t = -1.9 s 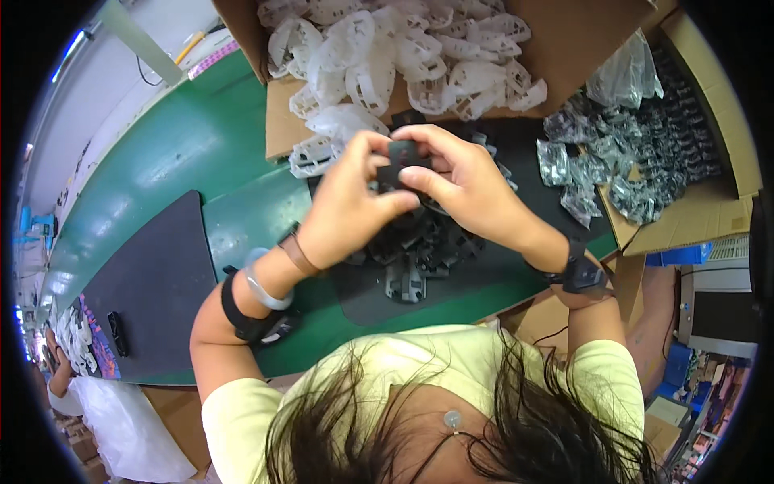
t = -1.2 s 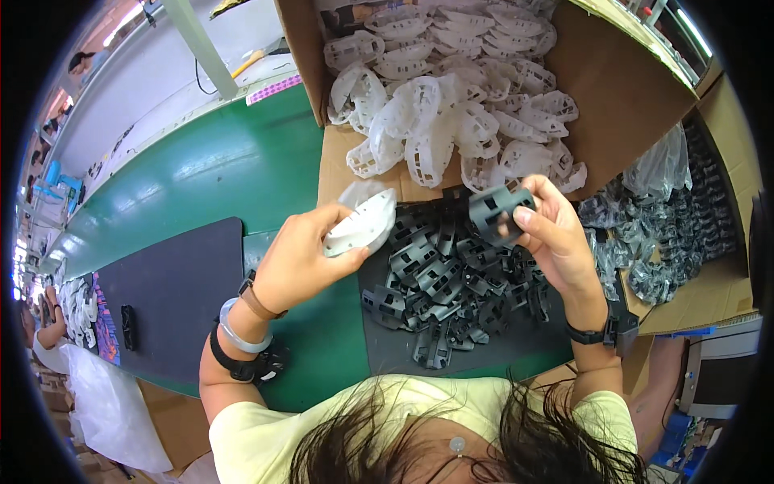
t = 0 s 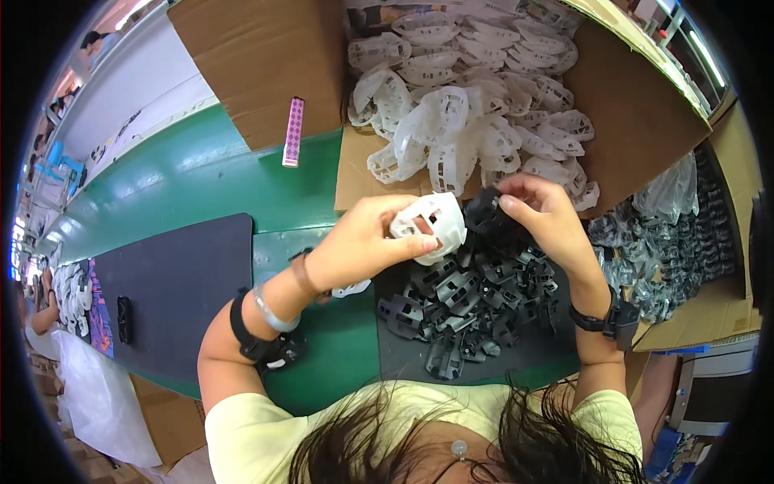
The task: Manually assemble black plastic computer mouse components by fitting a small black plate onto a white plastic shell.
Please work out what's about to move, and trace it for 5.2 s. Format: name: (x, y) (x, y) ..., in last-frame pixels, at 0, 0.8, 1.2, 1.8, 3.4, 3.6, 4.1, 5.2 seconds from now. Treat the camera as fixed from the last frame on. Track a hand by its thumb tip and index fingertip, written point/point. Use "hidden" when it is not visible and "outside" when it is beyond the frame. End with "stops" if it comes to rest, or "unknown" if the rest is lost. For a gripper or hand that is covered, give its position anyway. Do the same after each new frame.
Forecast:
white plastic mouse shell: (351, 287) (351, 287) (351, 287) (351, 287) (439, 191) (420, 186) (431, 165) (459, 208)
small black plastic plate: (486, 212) hidden hidden hidden (479, 184) (465, 195) (487, 211) (494, 224)
pink patterned strip: (293, 132) (319, 83) (328, 79) (321, 77) (305, 80) stops
cardboard box side flap: (266, 67) (336, 52) (336, 61) (335, 68) (343, 63) stops
left hand: (434, 241)/(440, 212) (315, 82)/(310, 97) (329, 74)/(324, 87) (330, 72)/(329, 79) (438, 211)/(436, 164) (416, 184)/(410, 152) (409, 199)/(422, 151) (461, 265)/(457, 196)
right hand: (500, 199)/(495, 187) (283, 16)/outside (295, 14)/outside (304, 20)/outside (520, 173)/(496, 162) (494, 171)/(468, 155) (517, 174)/(491, 163) (527, 206)/(525, 188)

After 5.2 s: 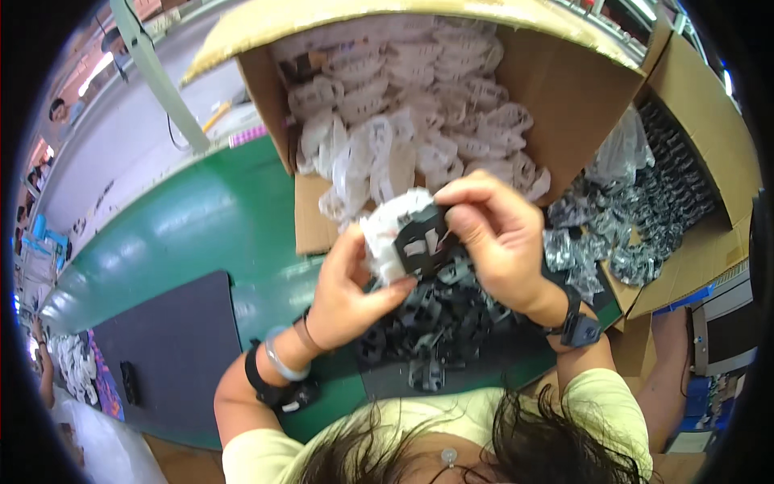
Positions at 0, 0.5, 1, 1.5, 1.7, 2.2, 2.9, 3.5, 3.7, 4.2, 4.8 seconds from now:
white plastic mouse shell: (371, 251) (371, 251) (371, 251) (371, 251) (371, 251) (371, 251) (361, 224) (384, 219) (365, 209) (362, 212) (381, 208)
white plastic mouse shell: (389, 232) (381, 256) (400, 224) (376, 246) (367, 258) (218, 230) stops
small black plastic plate: (423, 240) (390, 245) (388, 231) (389, 273) (375, 284) (213, 217) stops
small black plastic plate: hidden hidden hidden hidden hidden hidden (516, 242) (428, 215) (395, 221) (420, 197) (392, 227)
left hand: (409, 283)/(391, 221) (413, 298)/(397, 233) (398, 257)/(388, 218) (394, 281)/(386, 238) (393, 290)/(385, 254) (179, 220)/(169, 220) (349, 245)/(356, 211) (379, 202)/(400, 187) (376, 202)/(391, 188) (374, 235)/(365, 196) (387, 257)/(389, 194)
right hand: (451, 214)/(445, 199) (425, 213)/(427, 174) (403, 267)/(401, 197) (417, 266)/(406, 244) (408, 276)/(400, 257) (453, 298)/(444, 278) (521, 252)/(518, 225) (481, 185)/(458, 184) (425, 207)/(419, 206) (451, 201)/(444, 199) (416, 224)/(427, 233)

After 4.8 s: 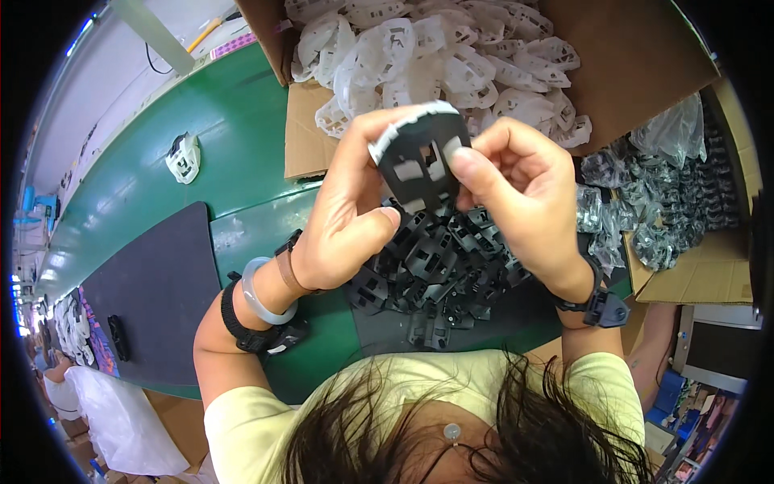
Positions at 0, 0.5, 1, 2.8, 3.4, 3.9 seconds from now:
white plastic mouse shell: (405, 127) (425, 142) (402, 178) (201, 174) stops
white plastic mouse shell: hidden hidden (352, 111) (349, 128) (419, 122) (419, 135)
small black plastic plate: (423, 161) (423, 160) (426, 208) (196, 156) stops
small black plastic plate: hidden hidden hidden (536, 176) (484, 168) (446, 161)
left hand: (403, 196)/(412, 109) (436, 194)/(413, 133) (407, 219)/(404, 162) (330, 149)/(339, 112) (412, 214)/(398, 112) (437, 188)/(438, 135)
right hand: (448, 154)/(459, 168) (413, 195)/(444, 122) (471, 203)/(451, 162) (554, 183)/(554, 165) (527, 148)/(505, 125) (480, 147)/(475, 124)

